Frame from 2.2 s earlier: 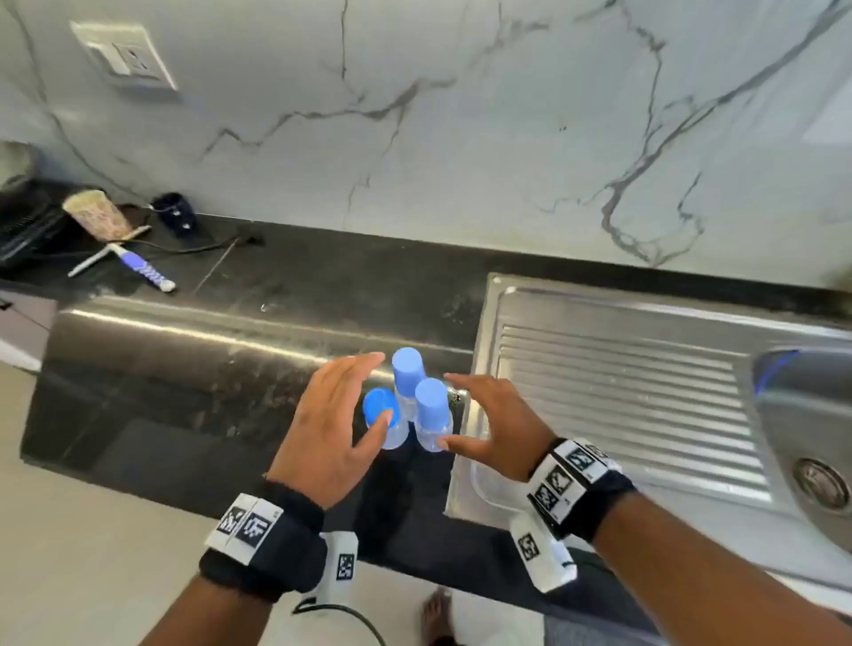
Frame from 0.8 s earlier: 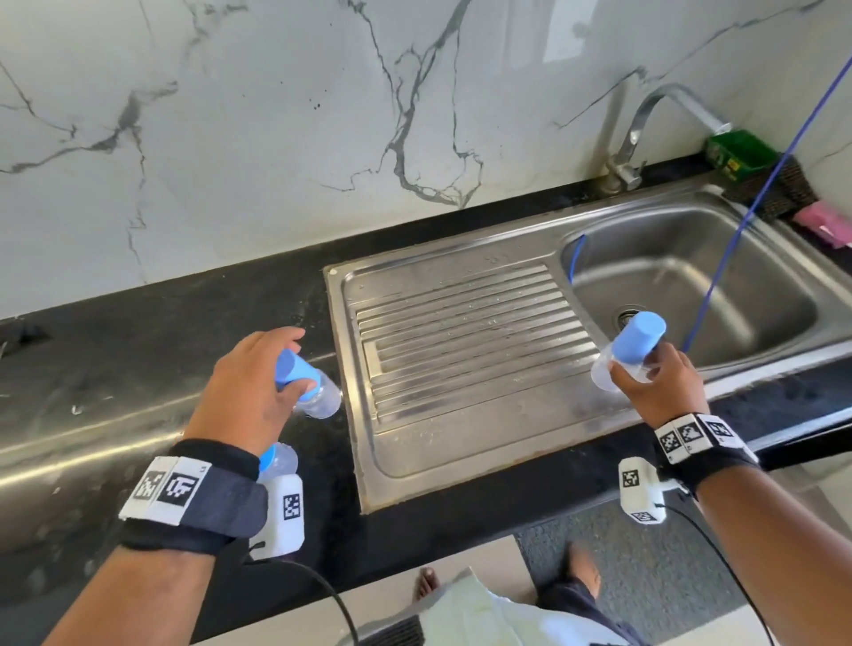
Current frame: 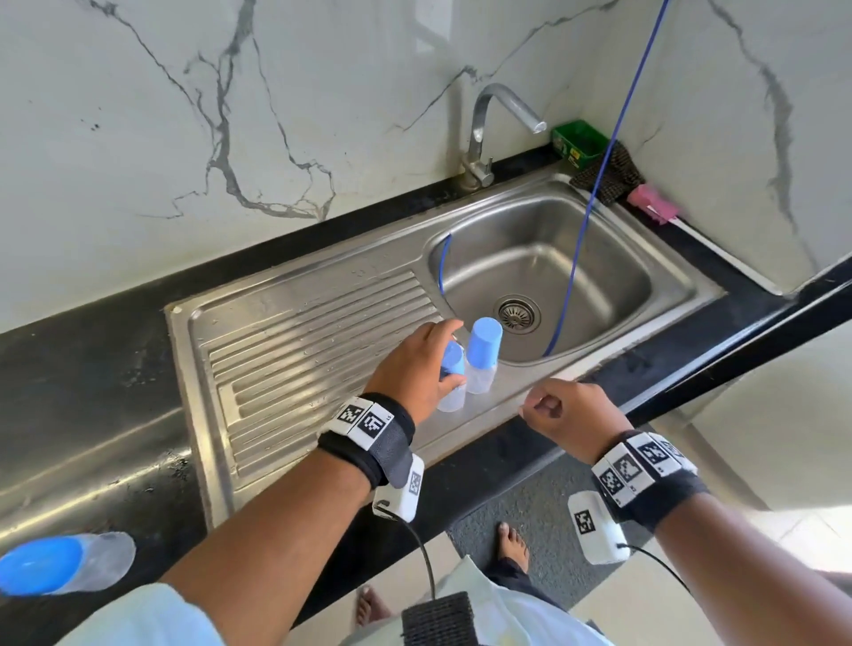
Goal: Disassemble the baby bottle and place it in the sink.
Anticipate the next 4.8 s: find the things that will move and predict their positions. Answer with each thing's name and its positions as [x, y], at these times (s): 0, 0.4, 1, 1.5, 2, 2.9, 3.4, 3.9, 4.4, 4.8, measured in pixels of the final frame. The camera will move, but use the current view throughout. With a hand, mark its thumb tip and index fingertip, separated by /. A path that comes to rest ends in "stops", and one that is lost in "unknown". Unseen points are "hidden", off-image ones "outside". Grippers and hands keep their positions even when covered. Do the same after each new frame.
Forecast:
small clear printed baby bottle: [101, 559] [101, 559] [202, 511] [294, 466] [529, 407] [651, 287] [594, 250] [547, 270] [523, 273] [541, 257]
dark blue bottle cap: [40, 565] [40, 565] [47, 579] [316, 429] [594, 369] [691, 256] [628, 197] [540, 258] [540, 264] hidden
bright blue screw ring: hidden hidden hidden hidden hidden hidden [621, 222] [562, 241] [535, 246] [557, 233]
clear silicone nipple: hidden hidden hidden hidden hidden hidden [627, 212] [564, 230] [537, 235] [560, 220]
left hand: [459, 383]/[456, 326] [405, 394]/[384, 321] outside [242, 463]/[231, 413] [587, 423]/[563, 353] [735, 271]/[662, 278] [640, 229]/[612, 219] [581, 245]/[555, 245] [555, 250]/[526, 245] [579, 242]/[538, 223]
right hand: [526, 413]/[531, 415] [423, 419]/[425, 419] [24, 624]/outside [273, 465]/[271, 417] [566, 384]/[567, 353] [675, 245]/[667, 252] [637, 200]/[617, 191] [544, 267]/[535, 254] [544, 266]/[543, 254] [551, 201]/[542, 220]

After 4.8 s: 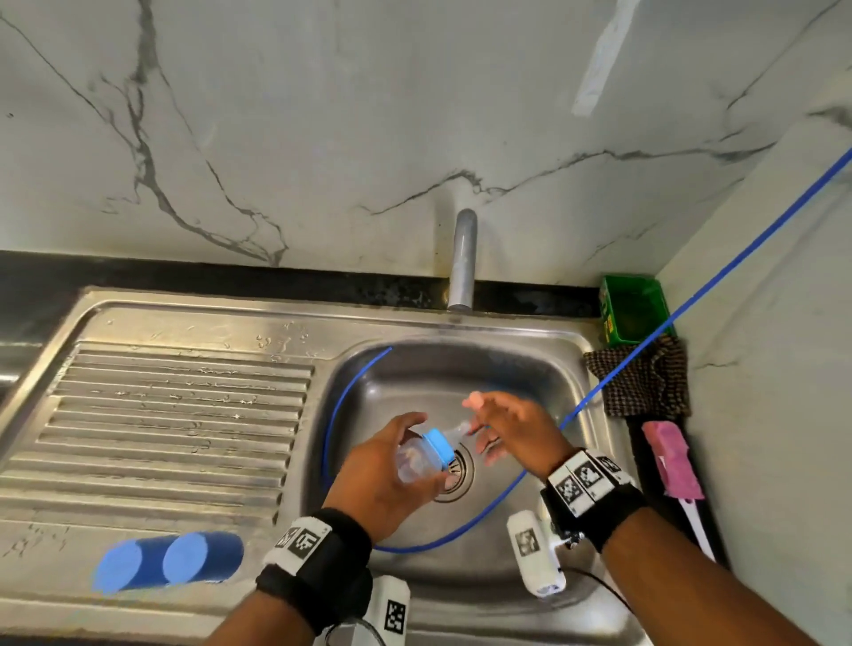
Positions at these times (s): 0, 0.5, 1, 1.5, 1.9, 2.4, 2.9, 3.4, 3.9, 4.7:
small clear printed baby bottle: [415, 459] [437, 498] [431, 503] [446, 471] [441, 457] [408, 425] [388, 435] [403, 465] [418, 498] [418, 498]
bright blue screw ring: [439, 448] [479, 497] [478, 481] [498, 474] [501, 468] [515, 430] [503, 413] [497, 409] [481, 451] [472, 466]
clear silicone nipple: [458, 432] [478, 447] [503, 466] [526, 457] [526, 455] [538, 426] [523, 410] [519, 407] [499, 454] [479, 479]
left hand: [456, 481]/[430, 417] [466, 538]/[442, 471] [440, 484]/[431, 488] [422, 470]/[422, 458] [461, 512]/[432, 439] [415, 440]/[386, 416] [394, 439]/[363, 420] [409, 412]/[389, 396] [496, 455]/[487, 455] [481, 474]/[481, 455]
right hand: [467, 397]/[463, 406] [451, 456]/[471, 482] [450, 462]/[473, 467] [478, 442]/[491, 454] [478, 438]/[489, 452] [499, 422]/[506, 413] [492, 412]/[499, 400] [483, 427]/[495, 389] [470, 478]/[468, 431] [480, 481]/[468, 456]

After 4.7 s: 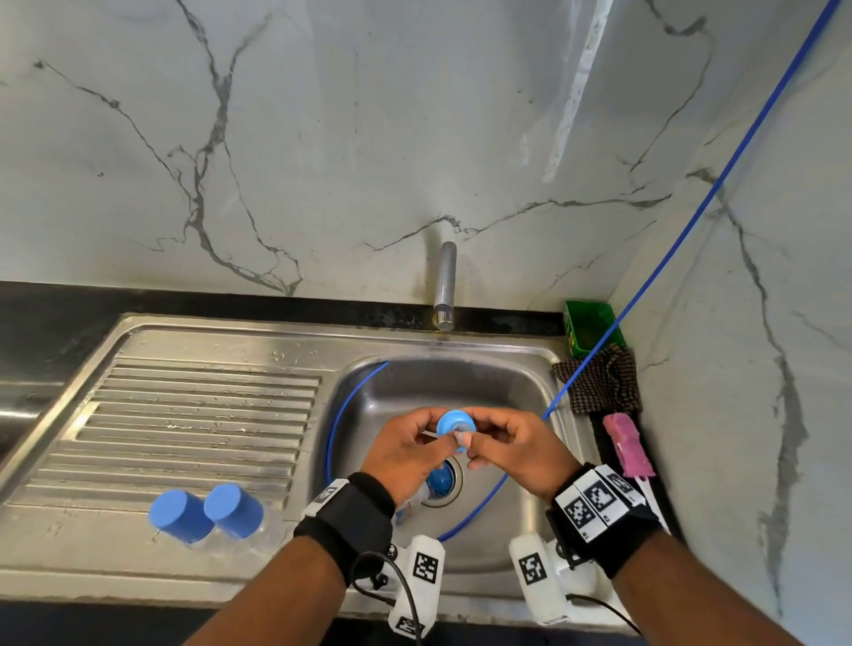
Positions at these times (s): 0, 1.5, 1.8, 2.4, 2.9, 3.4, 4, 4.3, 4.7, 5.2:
bright blue screw ring: [455, 425] [449, 420] [451, 420] [459, 425] [464, 436] [482, 436] [477, 456] stops
clear silicone nipple: [461, 436] [451, 431] [452, 430] [446, 440] [444, 430] [423, 432] [424, 413] [439, 409] [464, 441] hidden
left hand: [463, 431]/[463, 419] [452, 423]/[451, 417] [454, 422]/[450, 418] [462, 441]/[467, 418] [451, 419]/[459, 419] [428, 416]/[429, 423] [425, 406]/[423, 410] [436, 402]/[431, 405] [422, 431]/[417, 427] [418, 430]/[417, 426]
right hand: [462, 436]/[452, 416] [451, 434]/[448, 414] [455, 432]/[450, 414] [463, 430]/[454, 420] [465, 435]/[466, 427] [480, 430]/[486, 427] [462, 415]/[464, 407] [434, 417]/[442, 403] [473, 442]/[465, 438] [487, 458]/[476, 461]

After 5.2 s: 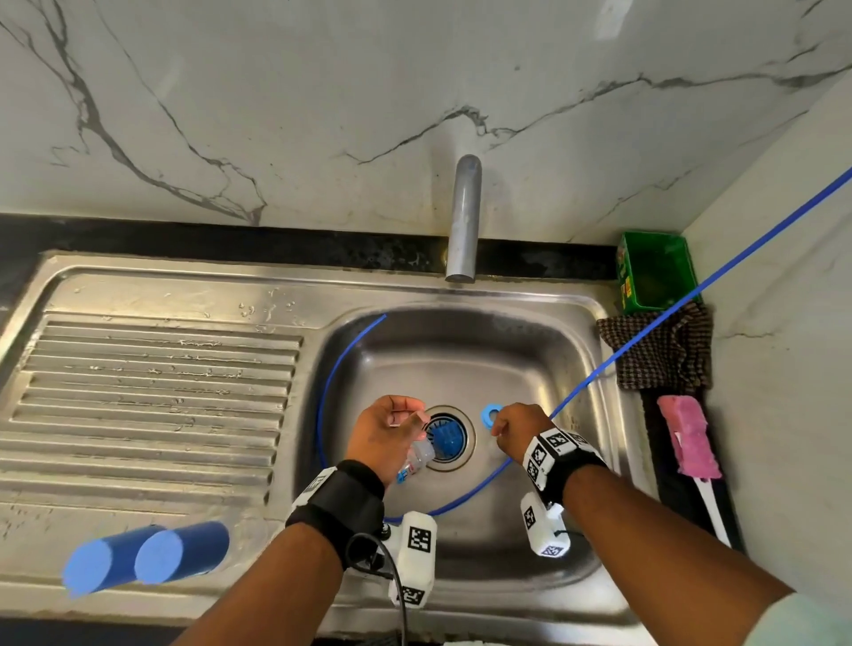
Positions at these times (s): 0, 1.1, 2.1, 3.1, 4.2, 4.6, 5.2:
clear baby bottle: [249, 542] [249, 542] [433, 452] [388, 415] [447, 427] [453, 418] [447, 411]
light blue bottle cap: [181, 551] [181, 551] [481, 473] [489, 392] hidden hidden hidden
light blue screw ring: hidden hidden [441, 488] [406, 388] [503, 449] [516, 435] [502, 417]
left hand: [424, 414]/[422, 408] [65, 486]/[81, 464] [465, 531]/[453, 457] [412, 425]/[399, 382] [493, 479]/[490, 445] [466, 485]/[449, 404] [463, 449]/[438, 391]
right hand: [505, 431]/[492, 432] [201, 587]/[182, 495] [446, 467]/[459, 451] [478, 387]/[495, 385] [490, 408]/[504, 456] [501, 396]/[515, 440] [487, 389]/[497, 422]

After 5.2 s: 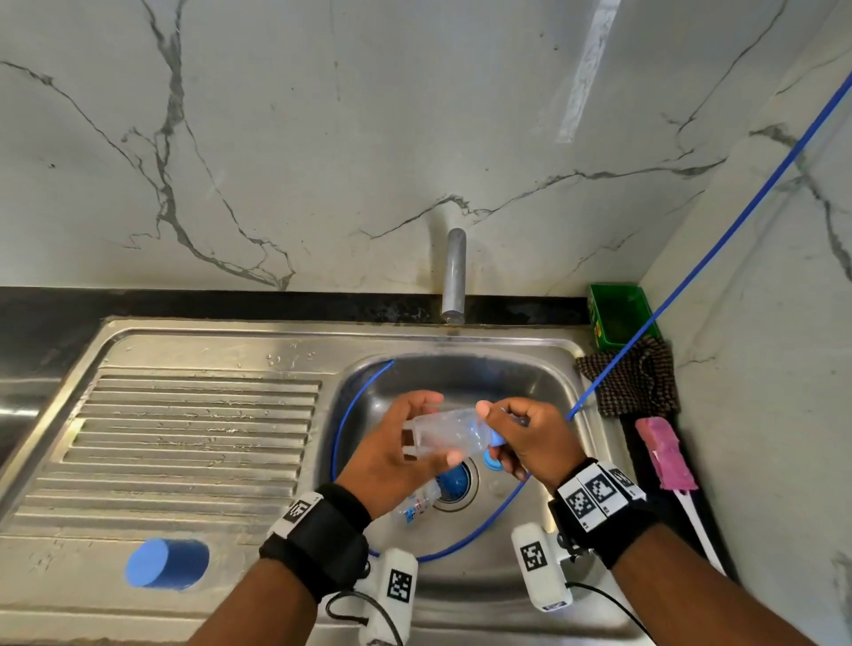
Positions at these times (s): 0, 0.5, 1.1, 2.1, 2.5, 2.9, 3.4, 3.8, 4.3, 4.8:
clear baby bottle: [449, 433] [417, 433] [409, 461] hidden hidden hidden hidden [409, 493] stops
light blue screw ring: [494, 429] [503, 418] [483, 417] [466, 453] [475, 449] [468, 446] [445, 447] [424, 453] [414, 433] [416, 429]
clear silicone nipple: hidden [523, 413] [500, 408] [470, 472] [475, 466] [468, 463] [470, 449] [478, 445] hidden hidden
left hand: [461, 447]/[440, 408] [420, 431]/[399, 416] [404, 432]/[391, 412] [474, 467]/[470, 456] [474, 461]/[484, 457] [471, 461]/[470, 451] [440, 456]/[445, 446] [421, 451]/[426, 448] [414, 429]/[415, 427] [401, 415]/[396, 402]
right hand: [480, 405]/[491, 434] [488, 420]/[503, 399] [475, 427]/[474, 399] [471, 488]/[448, 441] [472, 464]/[461, 432] [468, 459]/[450, 436] [475, 453]/[449, 434] [483, 450]/[482, 440] [488, 473]/[486, 463] [490, 458]/[482, 454]

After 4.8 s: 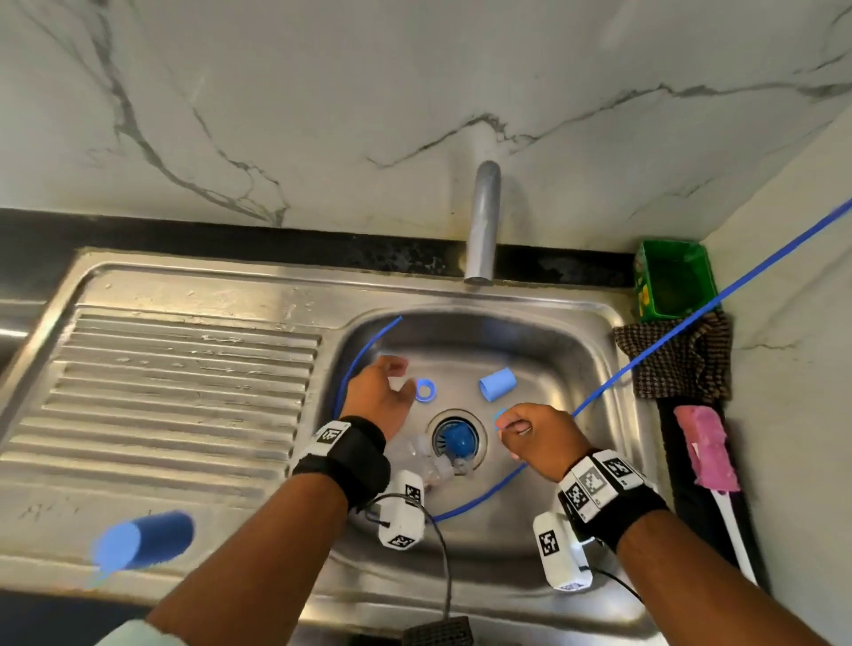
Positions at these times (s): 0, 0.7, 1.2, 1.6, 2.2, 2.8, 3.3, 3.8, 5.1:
clear baby bottle: [206, 529] [230, 515] [246, 504] [391, 485] [334, 419] [388, 430] [433, 448] [439, 448] [441, 429]
light blue bottle cap: [144, 541] [144, 541] [252, 471] [415, 504] [572, 373] [526, 397] [522, 406] hidden hidden
light blue screw ring with nipple: hidden hidden [230, 505] [385, 510] [347, 414] [411, 392] [457, 444] [490, 471] [506, 429]
left hand: [410, 381]/[405, 366] [24, 430]/[76, 423] [201, 457]/[256, 441] [419, 558]/[404, 489] [380, 434]/[356, 426] [429, 406]/[419, 394] [474, 495]/[451, 401] [461, 516]/[440, 463] [424, 413]/[419, 448]
right hand: [505, 435]/[498, 432] [137, 588]/[92, 503] [252, 480]/[268, 441] [388, 493]/[408, 472] [540, 369]/[559, 356] [525, 394]/[541, 385] [419, 422]/[447, 436] [468, 425]/[485, 474] [484, 418]/[492, 415]

